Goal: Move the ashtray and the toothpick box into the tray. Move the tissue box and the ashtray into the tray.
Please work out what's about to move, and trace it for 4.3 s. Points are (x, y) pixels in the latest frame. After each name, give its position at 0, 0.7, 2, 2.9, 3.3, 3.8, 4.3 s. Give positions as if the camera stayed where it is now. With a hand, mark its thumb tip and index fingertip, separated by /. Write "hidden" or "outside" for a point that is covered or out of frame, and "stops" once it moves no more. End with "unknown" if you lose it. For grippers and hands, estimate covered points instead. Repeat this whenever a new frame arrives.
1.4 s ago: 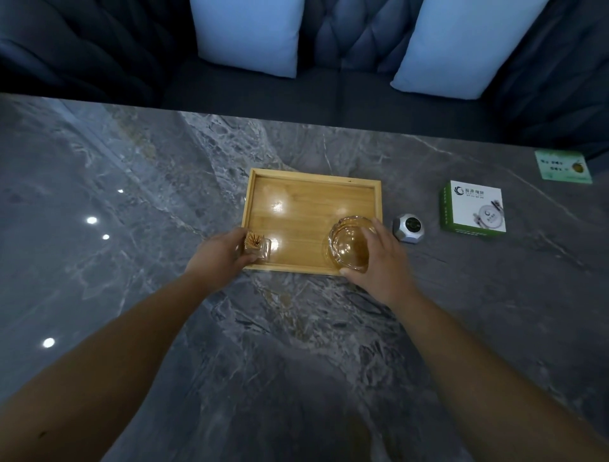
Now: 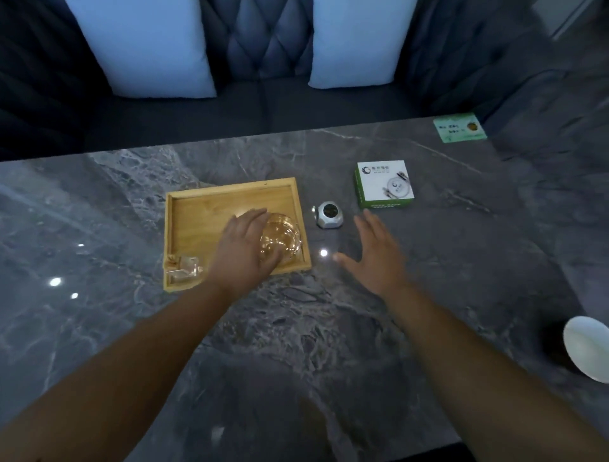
silver faceted call button: (328, 214) (333, 215) (241, 228) (231, 256) (229, 256) (223, 259) (223, 259)
white and green tissue box: (383, 184) (383, 183) (317, 166) (239, 192) (235, 192) (196, 208) (191, 212)
left hand: (281, 246)/(267, 215) (344, 222)/(333, 192) (259, 242)/(233, 210) (242, 264)/(222, 232) (239, 264)/(217, 237) (222, 334)/(216, 314) (222, 337)/(215, 314)
right hand: (334, 252)/(359, 213) (383, 204)/(397, 160) (324, 196)/(334, 148) (249, 218)/(251, 162) (243, 218)/(247, 164) (205, 233)/(207, 179) (199, 239)/(202, 185)

